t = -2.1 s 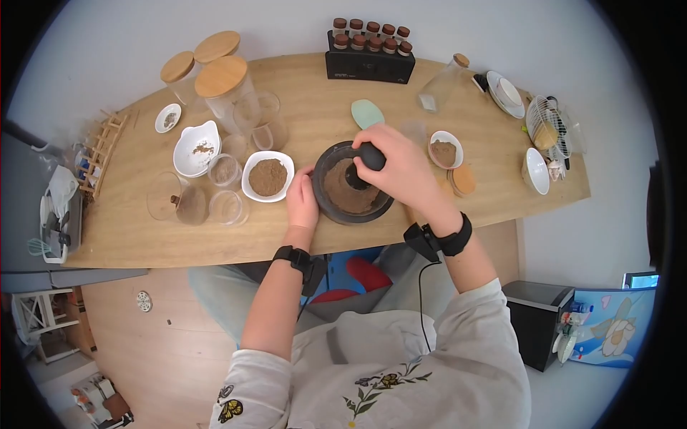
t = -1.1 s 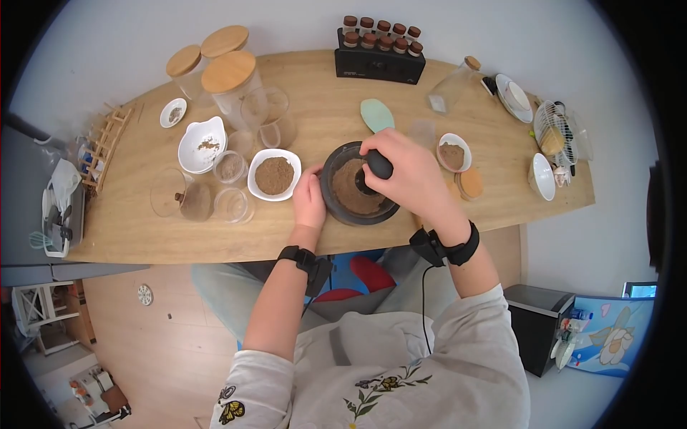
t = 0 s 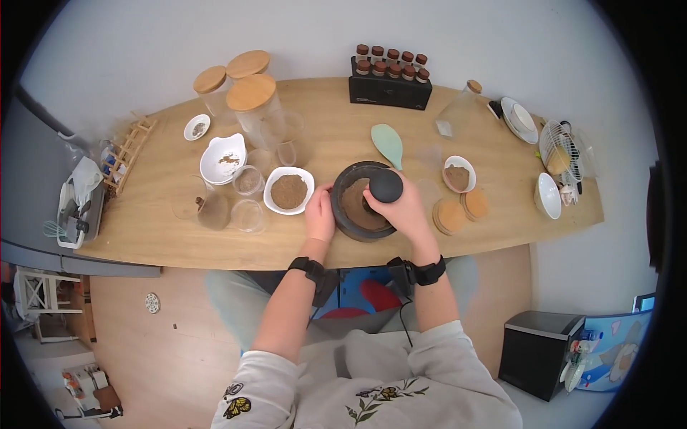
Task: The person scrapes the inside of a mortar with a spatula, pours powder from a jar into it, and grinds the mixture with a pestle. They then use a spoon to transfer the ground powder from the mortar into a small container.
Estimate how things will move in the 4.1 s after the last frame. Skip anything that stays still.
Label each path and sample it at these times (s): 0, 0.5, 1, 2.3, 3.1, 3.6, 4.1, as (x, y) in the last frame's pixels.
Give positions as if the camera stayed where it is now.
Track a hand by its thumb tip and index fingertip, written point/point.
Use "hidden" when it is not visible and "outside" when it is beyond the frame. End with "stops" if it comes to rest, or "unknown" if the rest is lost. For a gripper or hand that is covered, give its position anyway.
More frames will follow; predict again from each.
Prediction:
right hand: (368, 194)/(376, 181) (366, 197)/(373, 183) (370, 196)/(375, 181) (376, 183)/(384, 169) (375, 187)/(384, 168) (372, 197)/(378, 178) (374, 194)/(382, 171)

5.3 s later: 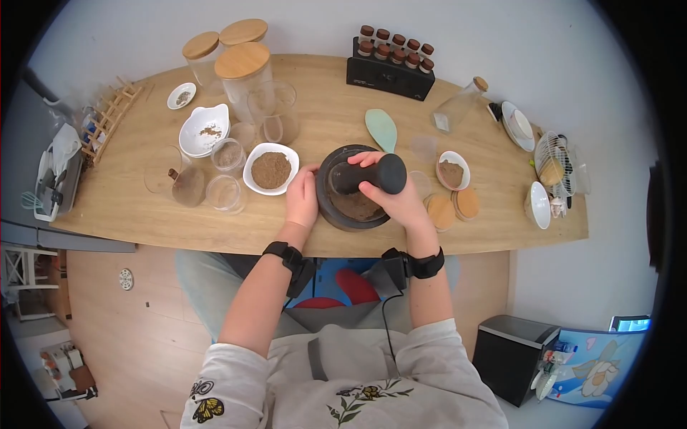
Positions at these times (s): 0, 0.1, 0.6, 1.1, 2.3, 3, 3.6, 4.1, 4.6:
black pestle: (367, 176) (365, 177) (365, 175) (372, 169) (366, 178) (369, 180) (379, 178) (388, 181) (393, 172)
right hand: (361, 184)/(365, 168) (359, 185)/(361, 169) (360, 182)/(359, 166) (361, 174)/(368, 157) (358, 178)/(373, 159) (364, 180)/(377, 158) (372, 173)/(387, 155) (383, 168)/(405, 160) (399, 159)/(410, 153)

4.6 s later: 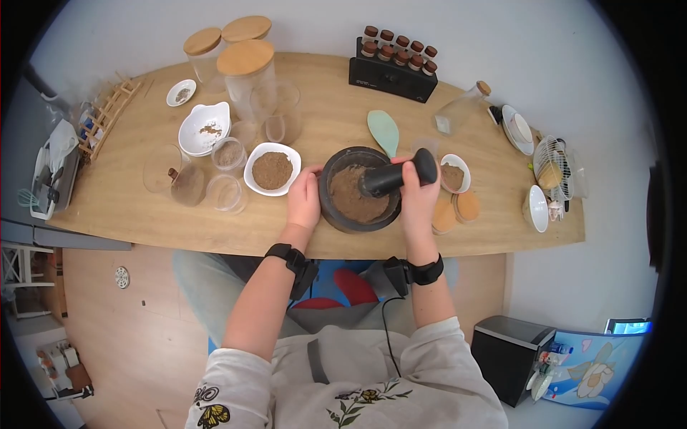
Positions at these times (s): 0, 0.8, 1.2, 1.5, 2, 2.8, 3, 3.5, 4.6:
black pestle: (397, 175) (362, 189) (360, 189) (378, 178) (383, 174) (386, 175) (376, 180) (370, 180) (382, 177)
right hand: (403, 162)/(414, 156) (355, 187)/(372, 163) (346, 188)/(367, 163) (363, 175)/(382, 152) (371, 166)/(391, 151) (374, 168)/(392, 154) (368, 177)/(384, 159) (362, 183)/(375, 160) (375, 182)/(380, 168)

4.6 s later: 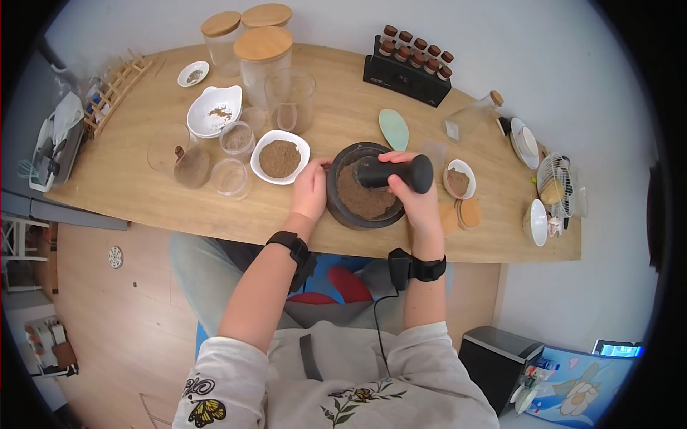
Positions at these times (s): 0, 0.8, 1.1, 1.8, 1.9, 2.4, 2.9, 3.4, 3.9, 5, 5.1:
black pestle: (393, 174) (377, 187) (370, 190) (381, 183) (383, 183) (379, 181) (388, 176) (398, 176) (381, 183) (382, 178) (385, 175)
right hand: (385, 179)/(391, 164) (371, 194)/(376, 175) (366, 200)/(370, 179) (375, 190)/(381, 171) (377, 190)/(382, 171) (374, 189)/(379, 169) (383, 180)/(392, 164) (390, 169)/(413, 159) (369, 183)/(392, 160) (374, 182)/(392, 159) (376, 181)/(393, 157)

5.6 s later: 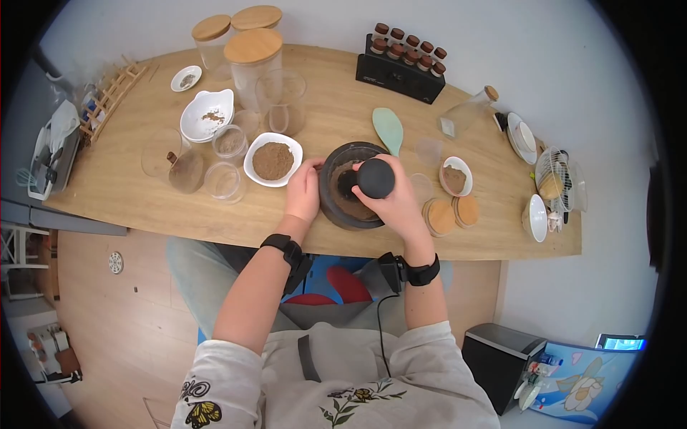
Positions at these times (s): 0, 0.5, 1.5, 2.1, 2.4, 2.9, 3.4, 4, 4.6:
black pestle: (364, 181) (376, 179) (366, 182) (363, 183) (378, 180) (371, 185) stops

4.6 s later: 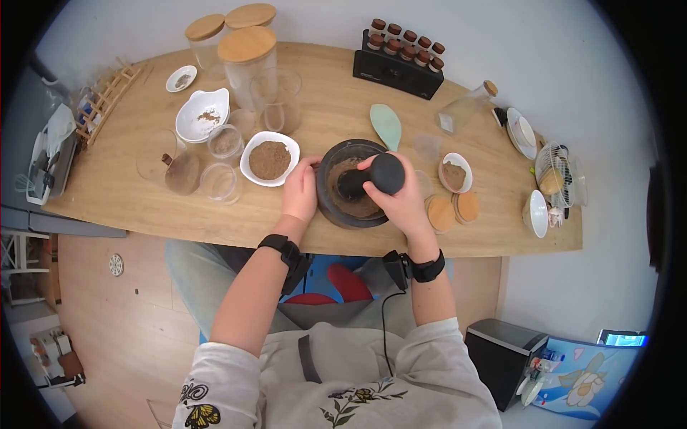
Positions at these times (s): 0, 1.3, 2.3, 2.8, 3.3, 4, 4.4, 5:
right hand: (364, 185)/(375, 157) (364, 180)/(380, 161) (352, 174)/(368, 148) (359, 169)/(375, 147) (359, 179)/(378, 159) (355, 178)/(374, 157) (361, 177)/(378, 154) (354, 191)/(364, 166)

